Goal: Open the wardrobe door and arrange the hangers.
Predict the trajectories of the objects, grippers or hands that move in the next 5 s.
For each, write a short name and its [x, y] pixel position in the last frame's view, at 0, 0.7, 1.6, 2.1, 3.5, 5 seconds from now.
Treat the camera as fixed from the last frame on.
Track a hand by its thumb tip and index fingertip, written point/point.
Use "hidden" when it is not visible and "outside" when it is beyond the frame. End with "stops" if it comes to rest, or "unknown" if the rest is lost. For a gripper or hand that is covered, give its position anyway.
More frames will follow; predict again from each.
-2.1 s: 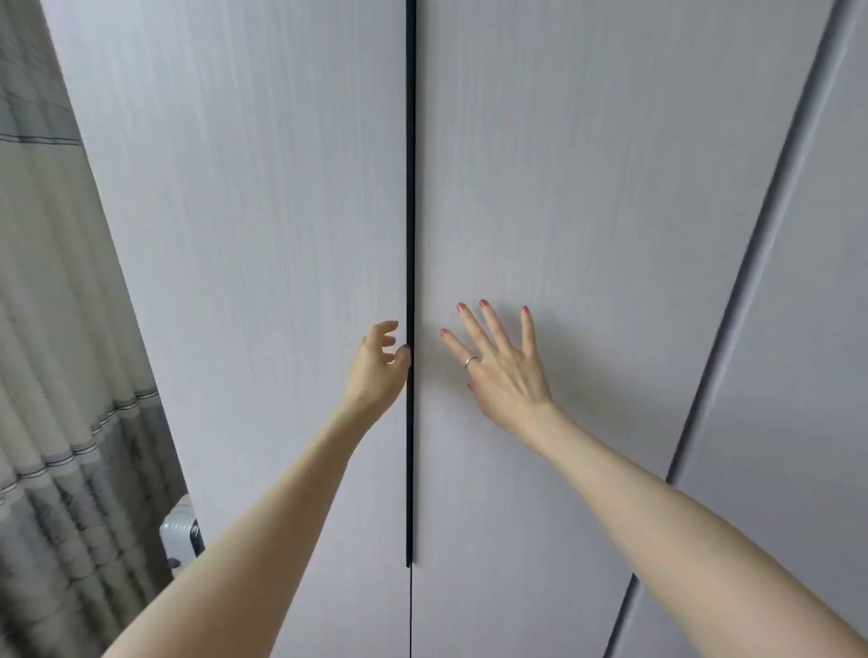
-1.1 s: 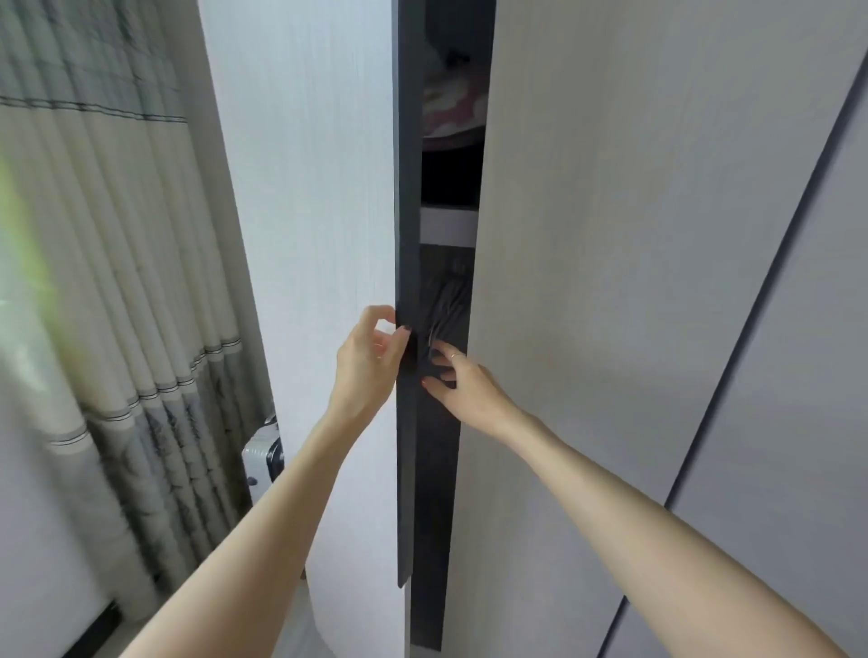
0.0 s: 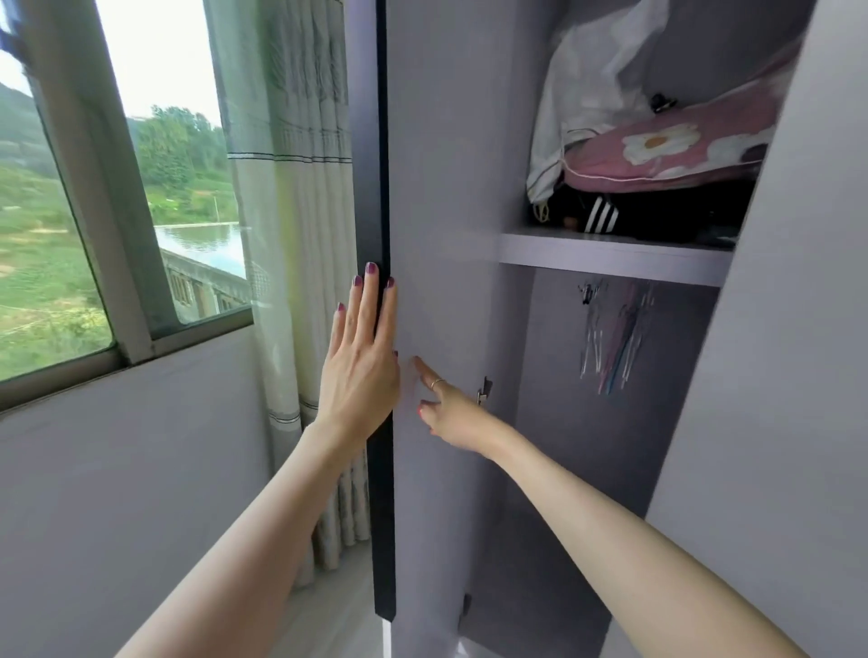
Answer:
wardrobe door with long black handle: [441, 326] [428, 331] [456, 413] stops
plain wardrobe door without handle: [787, 380] [787, 380] [787, 380] [827, 332] outside outside
left hand: [381, 356]/[382, 281] [422, 341]/[444, 294] [752, 287]/[741, 272] [761, 298]/[754, 321] outside [675, 376]/[674, 360]
right hand: [420, 404]/[415, 354] [449, 389]/[440, 359] [795, 337]/[824, 274] [804, 359]/[847, 298] outside [828, 404]/[849, 393]

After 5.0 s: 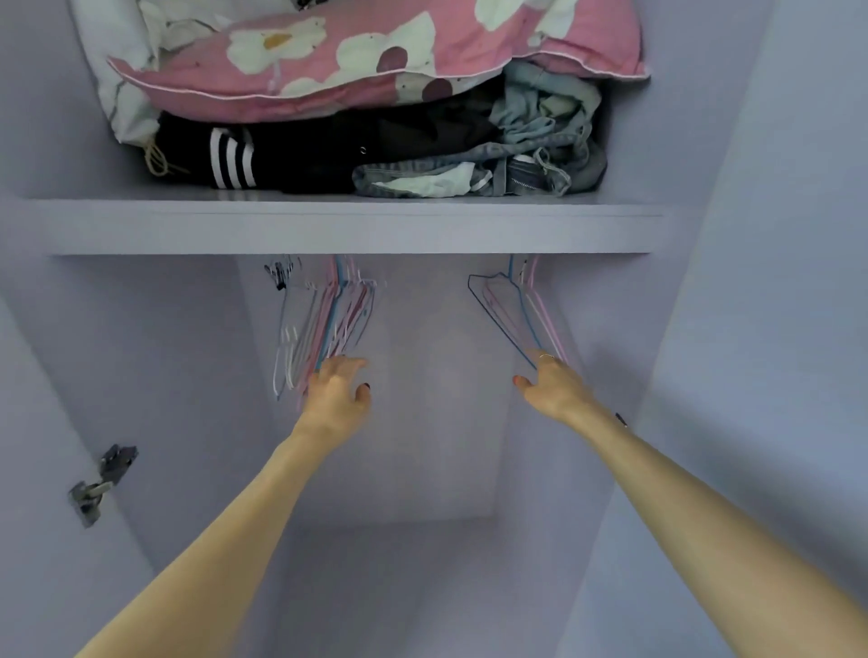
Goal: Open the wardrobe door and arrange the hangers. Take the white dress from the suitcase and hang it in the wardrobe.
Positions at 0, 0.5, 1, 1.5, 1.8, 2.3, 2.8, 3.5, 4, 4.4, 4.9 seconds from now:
large bunch of colorful hangers: [325, 323] [325, 323] [320, 333] [304, 331] [271, 333] [212, 330] stops
small bunch of blue and pink hangers: [518, 315] [518, 322] [456, 328] [332, 331] [296, 333] [237, 334] [238, 330] hidden hidden hidden hidden
pink hanger: [540, 315] [538, 322] [459, 329] [332, 332] [295, 334] [236, 335] [241, 333] [249, 337] stops
left hand: [361, 384]/[363, 359] [351, 354]/[320, 315] [329, 361]/[274, 330] [308, 364]/[294, 354] [264, 373]/[268, 366] [197, 371]/[199, 362] [189, 375]/[183, 351] [357, 550]/[356, 502] outside outside outside
right hand: [517, 375]/[535, 353] [526, 329]/[566, 310] [440, 333]/[453, 324] [319, 336]/[323, 323] [276, 338]/[279, 330] [213, 342]/[223, 332] [202, 341]/[228, 338] [408, 552]/[416, 517] outside outside outside

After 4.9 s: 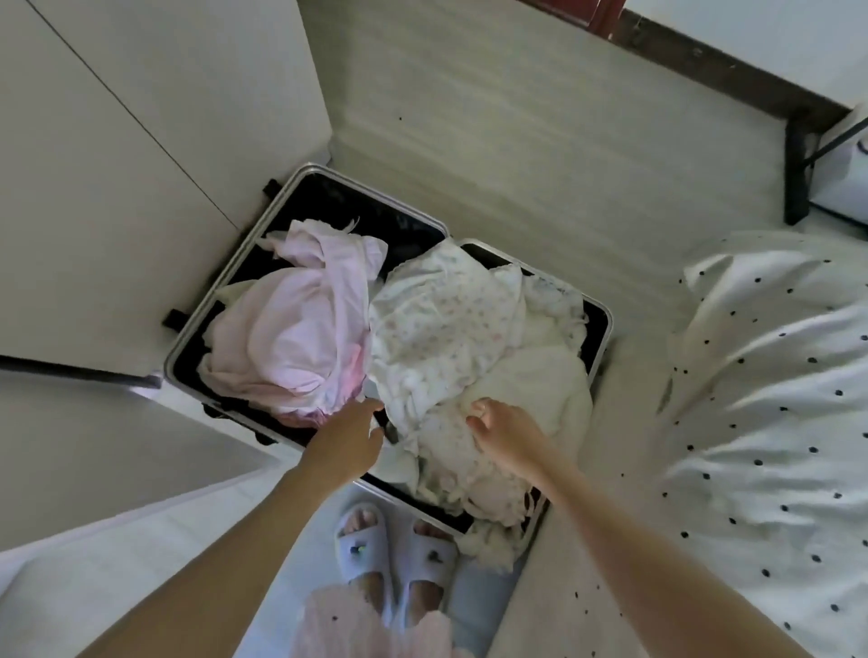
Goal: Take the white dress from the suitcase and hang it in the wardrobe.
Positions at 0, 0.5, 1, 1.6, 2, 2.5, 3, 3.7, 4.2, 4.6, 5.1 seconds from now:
white floral ruffled dress: [441, 332] [441, 332] [459, 384] [291, 547] hidden hidden hidden hidden hidden hidden hidden
left hand: [380, 423]/[382, 397] [419, 390]/[423, 359] [440, 358]/[440, 375] [226, 333]/[72, 454] unknown
right hand: [471, 412]/[472, 402] [473, 399]/[471, 396] [481, 379]/[480, 366] [305, 566]/[353, 414] unknown

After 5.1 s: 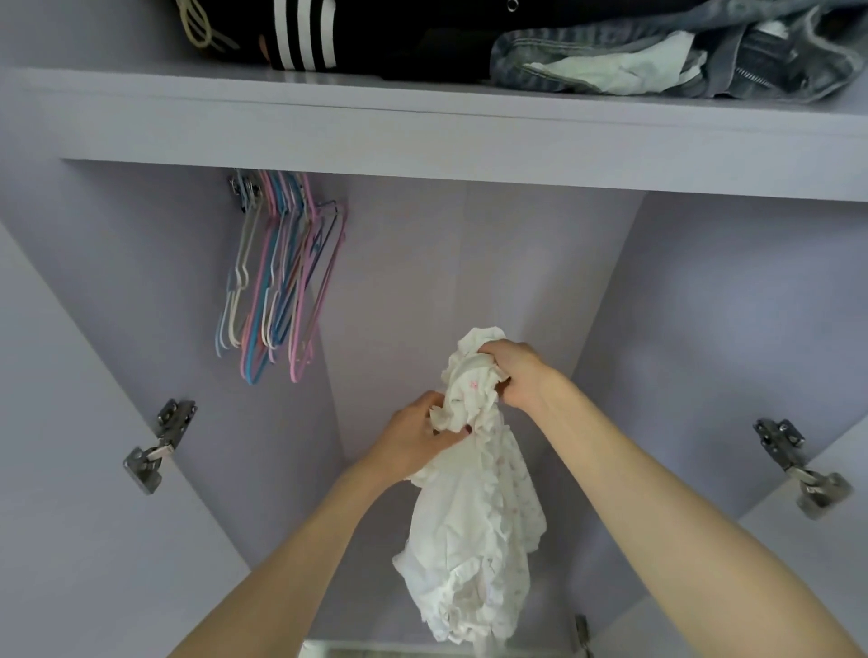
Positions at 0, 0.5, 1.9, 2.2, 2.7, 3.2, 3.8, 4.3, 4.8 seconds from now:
pink hanger: [312, 281] [312, 281] [312, 281] [312, 281] [306, 278] [363, 271] [498, 419] [502, 446] [495, 448]
white floral ruffled dress: [471, 495] [443, 485] [418, 540] [311, 534] [217, 524] [258, 532] [330, 561] [378, 588] [377, 557]
left hand: [466, 423]/[453, 408] [435, 357]/[437, 358] [386, 376]/[390, 390] [288, 377]/[289, 395] [222, 368]/[215, 389] [246, 372]/[246, 390] [329, 413]/[319, 437] [348, 411]/[343, 421] [333, 393]/[342, 405]
right hand: [473, 357]/[470, 353] [459, 453]/[461, 443] [421, 326]/[407, 346] [344, 335]/[344, 339] [292, 303]/[292, 312] [374, 271]/[364, 258] [478, 343]/[477, 380] [516, 380]/[497, 396] [527, 395]/[528, 413]

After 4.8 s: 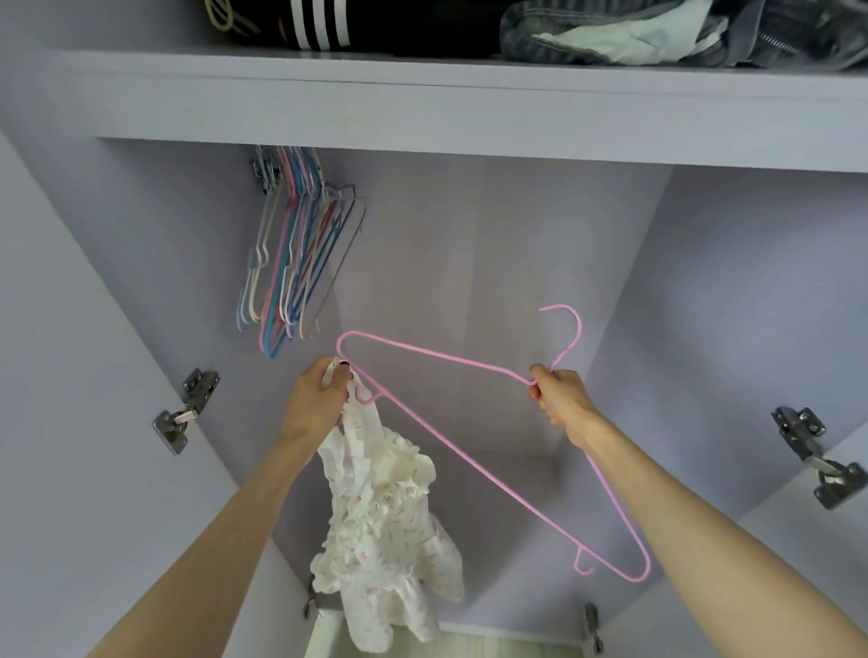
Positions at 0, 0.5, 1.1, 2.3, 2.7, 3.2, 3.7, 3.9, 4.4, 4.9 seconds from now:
pink hanger: [502, 427] [504, 441] [502, 400] [490, 401] [534, 394] [623, 383] [737, 319] [744, 285] [717, 290] [738, 293]
white floral ruffled dress: [382, 522] [382, 519] [394, 559] [456, 559] [493, 543] [548, 534] [638, 493] [653, 468] [619, 447] [630, 465]
left hand: [344, 366]/[353, 378] [344, 441]/[384, 372] [347, 418]/[377, 408] [481, 451]/[488, 447] [549, 426]/[551, 424] [613, 443]/[615, 449] [630, 227]/[674, 178] [587, 216]/[647, 125] [577, 223]/[649, 122] [589, 236]/[647, 133]
right hand: [535, 376]/[535, 393] [529, 380]/[525, 388] [559, 372]/[563, 369] [491, 326]/[491, 334] [529, 357]/[519, 356] [615, 369]/[609, 368] [749, 281]/[726, 291] [770, 251]/[748, 259] [741, 259]/[723, 266] [784, 294]/[774, 289]

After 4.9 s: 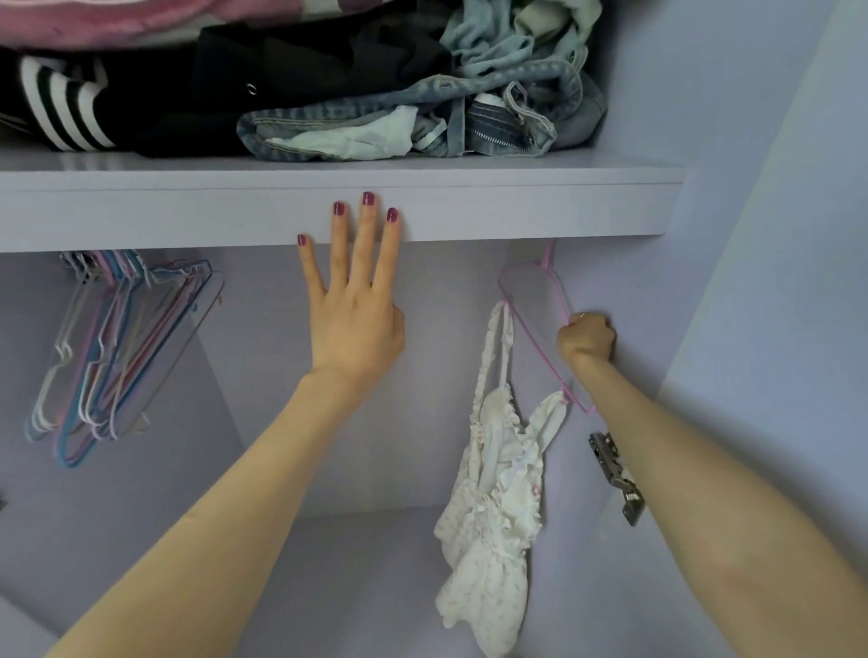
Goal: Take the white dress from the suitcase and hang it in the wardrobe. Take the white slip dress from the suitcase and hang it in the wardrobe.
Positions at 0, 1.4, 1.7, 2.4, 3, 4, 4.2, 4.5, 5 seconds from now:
white floral ruffled dress: [494, 509] [529, 569] stops
left hand: [367, 305]/[386, 215] outside outside outside outside outside outside outside [403, 611]/[400, 644]
right hand: [576, 331]/[573, 326] outside outside outside outside unknown

